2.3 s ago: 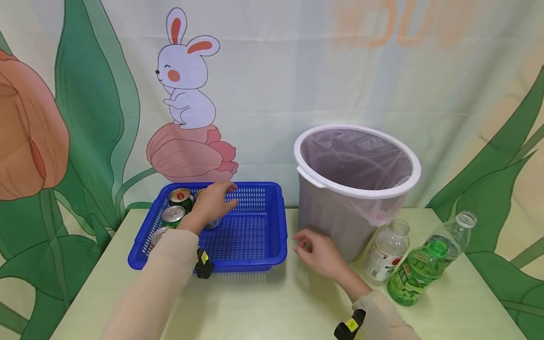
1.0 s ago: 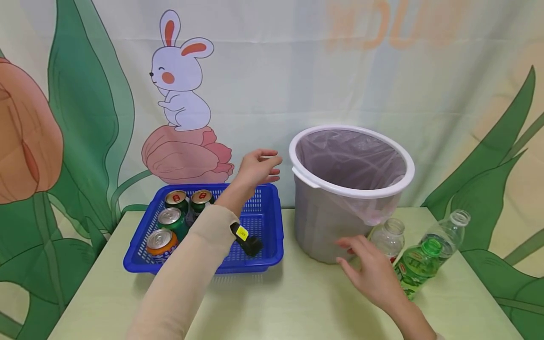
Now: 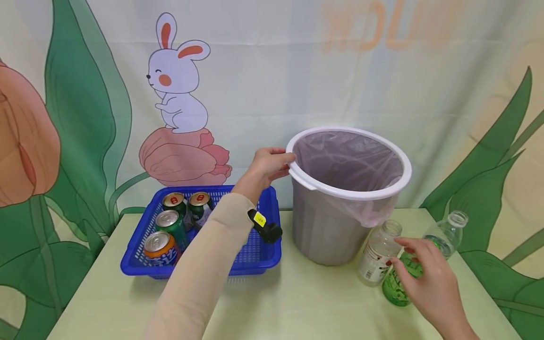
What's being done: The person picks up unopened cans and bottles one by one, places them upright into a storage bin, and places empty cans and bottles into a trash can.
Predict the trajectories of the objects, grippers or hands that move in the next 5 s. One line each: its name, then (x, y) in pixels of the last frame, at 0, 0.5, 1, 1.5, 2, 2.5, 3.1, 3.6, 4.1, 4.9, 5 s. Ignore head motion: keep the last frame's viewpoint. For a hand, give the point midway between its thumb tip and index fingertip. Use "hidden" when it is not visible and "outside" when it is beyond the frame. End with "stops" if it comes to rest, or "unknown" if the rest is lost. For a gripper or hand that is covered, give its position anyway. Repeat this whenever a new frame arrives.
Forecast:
green plastic tea bottle: (408, 271) (408, 271) (408, 271) (408, 271) (408, 271) (408, 271) (408, 271) (408, 271) (409, 271) (416, 268) (419, 267)
right hand: (375, 242) (401, 241) (409, 240) (407, 247) (404, 255) (401, 259) (388, 260) (390, 262) (391, 264) (397, 260) (399, 258)

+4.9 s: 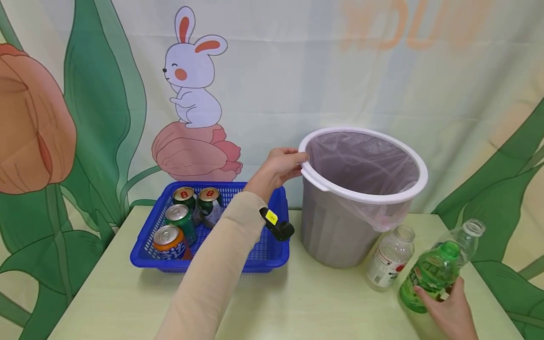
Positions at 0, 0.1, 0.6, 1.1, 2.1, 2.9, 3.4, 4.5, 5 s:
green plastic tea bottle: (430, 275) (434, 274) (444, 262) (450, 248) (455, 199) (457, 146) (452, 127) (409, 124) (396, 130)
right hand: (407, 265) (409, 263) (413, 251) (415, 239) (417, 202) (423, 162) (417, 143) (386, 137) (374, 142)

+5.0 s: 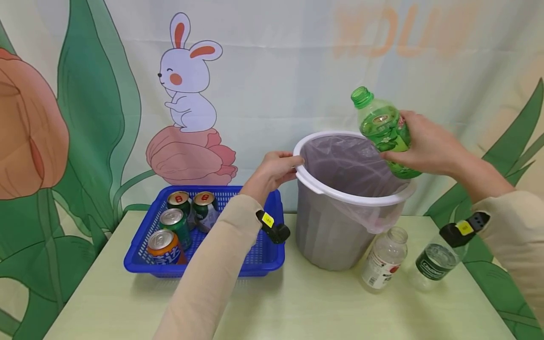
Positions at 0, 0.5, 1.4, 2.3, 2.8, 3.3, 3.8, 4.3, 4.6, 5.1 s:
green plastic tea bottle: (387, 133) (368, 139) (354, 151) hidden hidden hidden hidden hidden hidden hidden
right hand: (366, 145) (351, 147) (340, 153) (348, 160) (362, 171) (368, 184) (381, 196) (388, 207) (389, 213) (386, 223)

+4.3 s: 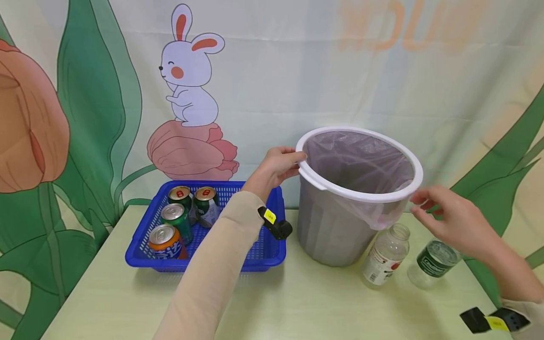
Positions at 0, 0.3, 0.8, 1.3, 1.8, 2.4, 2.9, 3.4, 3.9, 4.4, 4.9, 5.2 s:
clear bottle with white and red label: (386, 256) (386, 256) (386, 256) (386, 256) (386, 256) (386, 256) (386, 257) (386, 257) (386, 257) (389, 257) (399, 256) (406, 254)
right hand: (390, 203) (392, 210) (388, 220) (384, 227) (377, 238) (372, 243) (366, 248) (364, 249) (364, 248) (366, 249) (374, 249) (381, 248)

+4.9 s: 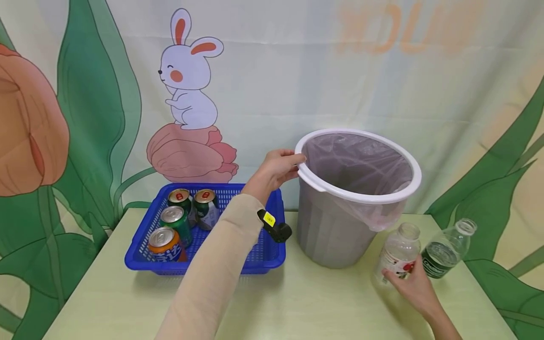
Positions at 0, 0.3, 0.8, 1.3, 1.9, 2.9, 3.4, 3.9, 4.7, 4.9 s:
clear bottle with white and red label: (398, 257) (405, 256) (416, 246) (426, 233) (431, 218) (446, 188) (448, 170) (442, 153) (421, 131) (407, 131)
right hand: (374, 250) (380, 249) (389, 242) (397, 230) (406, 220) (416, 193) (413, 178) (405, 166) (388, 153) (379, 152)

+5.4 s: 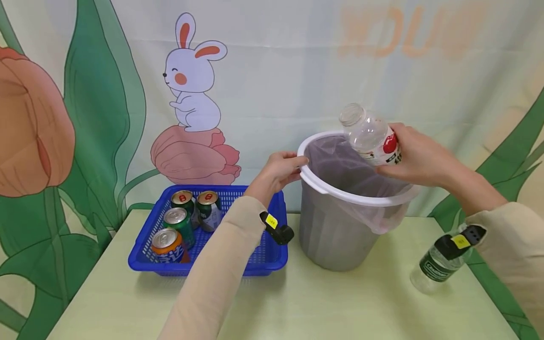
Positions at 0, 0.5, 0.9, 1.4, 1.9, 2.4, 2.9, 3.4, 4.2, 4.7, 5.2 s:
clear bottle with white and red label: (373, 140) (356, 145) (351, 144) (351, 147) (341, 185) hidden hidden hidden hidden hidden hidden
right hand: (359, 156) (350, 158) (347, 159) (346, 161) (347, 156) (355, 158) (373, 162) (393, 171) (419, 198) (427, 216) (434, 232)

